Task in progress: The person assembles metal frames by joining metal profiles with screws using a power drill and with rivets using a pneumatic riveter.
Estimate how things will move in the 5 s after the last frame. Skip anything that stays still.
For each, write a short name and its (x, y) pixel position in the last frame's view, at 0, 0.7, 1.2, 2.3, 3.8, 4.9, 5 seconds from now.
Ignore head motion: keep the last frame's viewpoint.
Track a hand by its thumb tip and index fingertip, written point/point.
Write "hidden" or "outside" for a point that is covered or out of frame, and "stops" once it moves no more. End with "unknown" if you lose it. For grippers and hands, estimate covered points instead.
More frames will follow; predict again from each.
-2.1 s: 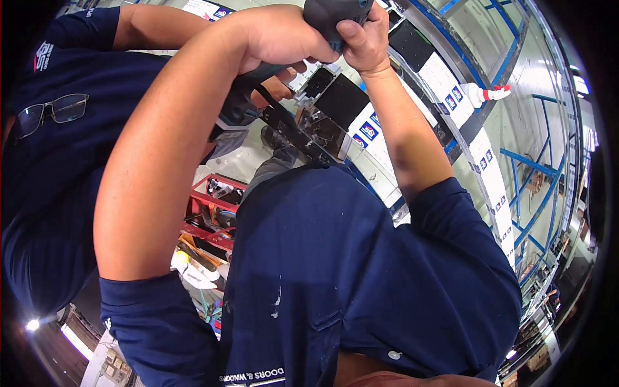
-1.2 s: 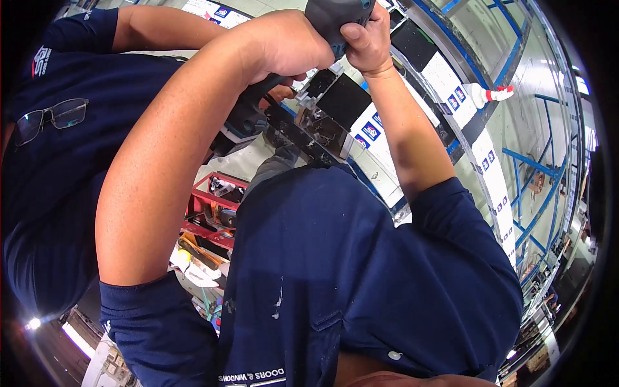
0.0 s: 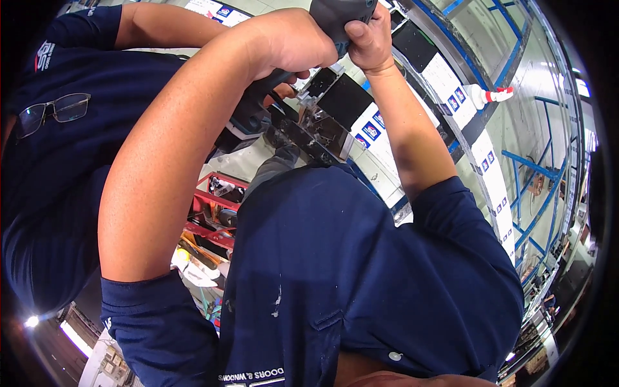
teal cordless drill: (332, 29) (330, 28) (328, 29) (325, 32) (209, 289) stops
left hand: (321, 66)/(315, 70) (321, 65)/(315, 69) (320, 64)/(314, 68) (323, 68)/(316, 69) (222, 288)/(199, 288) (249, 285)/(245, 292) (251, 273)/(244, 286)
right hand: (349, 37)/outside (354, 38)/outside (345, 25)/outside (332, 34)/(325, 10) (238, 209)/(246, 199) (279, 266)/(279, 263) (280, 268)/(280, 262)

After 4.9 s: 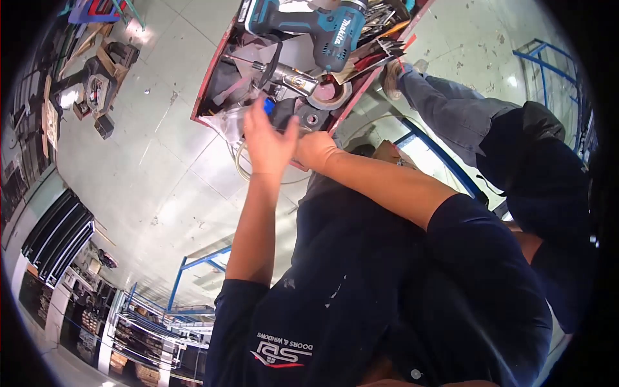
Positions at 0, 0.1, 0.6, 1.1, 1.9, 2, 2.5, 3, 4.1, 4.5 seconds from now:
grey pneumatic screwdriver with air hose: (293, 79) (293, 79) (282, 134) (203, 219) (160, 331) (153, 333) (156, 310) (161, 310) (170, 302) (171, 314)
left hand: (281, 114)/(256, 97) (303, 118)/(267, 92) (286, 171)/(262, 140) (244, 197)/(221, 198) (184, 335)/(129, 286) (175, 344)/(131, 294) (186, 326)/(149, 274) (196, 326)/(158, 271) (207, 319)/(167, 256) (208, 326)/(163, 259)
right hand: (303, 158)/(303, 153) (296, 157)/(301, 153) (298, 156)/(300, 152) (297, 152)/(298, 145) (307, 149)/(303, 142) (305, 145)/(304, 140) (302, 148)/(299, 146) (304, 147)/(305, 143) (302, 148)/(303, 146) (308, 142)/(302, 136)

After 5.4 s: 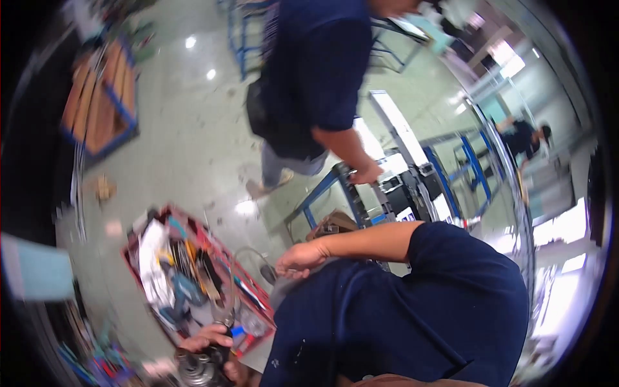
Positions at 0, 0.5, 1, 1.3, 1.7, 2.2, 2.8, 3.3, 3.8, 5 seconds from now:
grey pneumatic screwdriver with air hose: (201, 368) (342, 216) (388, 197) (389, 181) (386, 169) (401, 159) (414, 151) (425, 145) (433, 149) (420, 143)
small screw: hidden hidden hidden (406, 181) (397, 179) (396, 172) (394, 172) (399, 174) (398, 173) hidden
left hand: (233, 367)/(191, 335) (351, 228)/(350, 189) (387, 210)/(395, 182) (389, 195)/(395, 170) (387, 182)/(391, 162) (402, 171)/(403, 157) (415, 162)/(412, 158) (422, 155)/(416, 155) (430, 160)/(423, 158) (422, 156)/(419, 154)
right hand: (280, 269)/(285, 275) (385, 209)/(377, 204) (413, 191)/(407, 190) (411, 184)/(404, 183) (400, 179)/(393, 177) (399, 173)/(392, 169) (396, 173)/(392, 168) (401, 176)/(399, 168) (399, 176)/(397, 171) (394, 178)/(394, 182)

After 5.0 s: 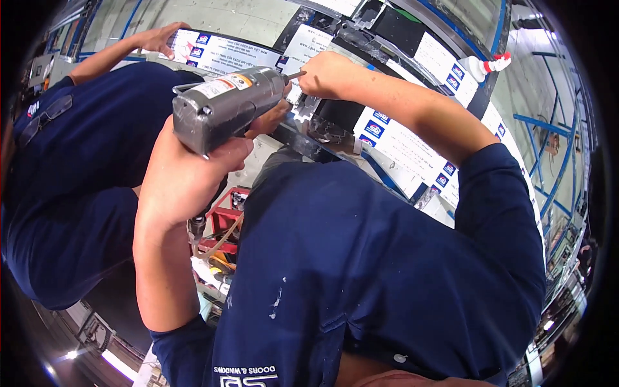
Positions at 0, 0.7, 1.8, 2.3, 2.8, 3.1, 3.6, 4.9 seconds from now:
grey pneumatic screwdriver with air hose: (230, 104) (211, 138) (247, 143) (275, 33) (291, 33) (295, 34) (296, 31) (282, 27)
small screw: hidden hidden (315, 101) (307, 67) (315, 69) (314, 70) (312, 71) (305, 69)
left hand: (248, 143)/(253, 118) (232, 168)/(225, 114) (258, 174)/(259, 124) (269, 86)/(264, 84) (293, 73)/(279, 73) (292, 77)/(278, 75) (292, 73)/(278, 71) (282, 69)/(274, 69)
right hand: (311, 83)/(319, 85) (335, 57)/(331, 53) (322, 105)/(311, 98) (312, 71)/(302, 66) (318, 71)/(311, 67) (317, 73)/(310, 69) (313, 73)/(307, 69) (305, 76)/(302, 69)

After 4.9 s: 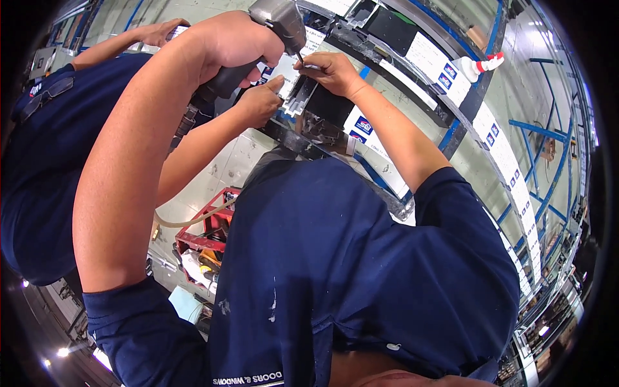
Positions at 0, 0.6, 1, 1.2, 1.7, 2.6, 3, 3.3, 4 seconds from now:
grey pneumatic screwdriver with air hose: (280, 21) (276, 25) (287, 29) (295, 29) (309, 30) (298, 28) (294, 29) (304, 28) (309, 30)
small screw: (303, 66) (303, 68) (309, 69) (312, 69) (317, 69) (309, 67) (306, 67) (313, 67) (317, 69)
left hand: (278, 58)/(271, 59) (271, 65)/(263, 66) (280, 67)/(272, 69) (292, 67)/(278, 66) (304, 68)/(290, 67) (293, 68)/(279, 68) (289, 71)/(277, 71) (298, 68)/(287, 67) (299, 68)/(288, 69)
right hand: (303, 73)/(300, 66) (302, 74)/(298, 69) (309, 73)/(305, 68) (311, 72)/(307, 67) (316, 75)/(312, 69) (320, 69)/(307, 64) (318, 69)/(305, 64) (325, 70)/(313, 64) (326, 70)/(315, 65)

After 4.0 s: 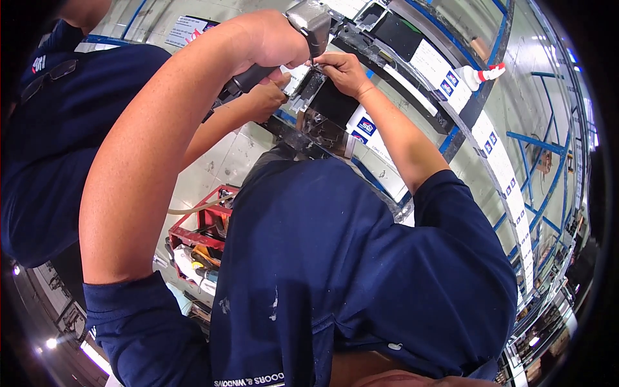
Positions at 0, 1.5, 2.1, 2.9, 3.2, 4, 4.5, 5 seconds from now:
grey pneumatic screwdriver with air hose: (310, 25) (306, 25) (301, 37) (305, 26) (310, 25) stops
left hand: (300, 63)/(288, 64) (295, 62)/(282, 66) (294, 74)/(283, 75) (294, 62)/(282, 66) (296, 62)/(289, 65) (299, 63)/(286, 66) (305, 64)/(293, 66) (303, 64)/(292, 66)
right hand: (322, 67)/(312, 62) (317, 67)/(304, 62) (320, 58)/(311, 52) (314, 56)/(309, 52) (302, 37)/(301, 7) (303, 28)/(298, 6) (308, 25)/(301, 9) (308, 25)/(301, 12)

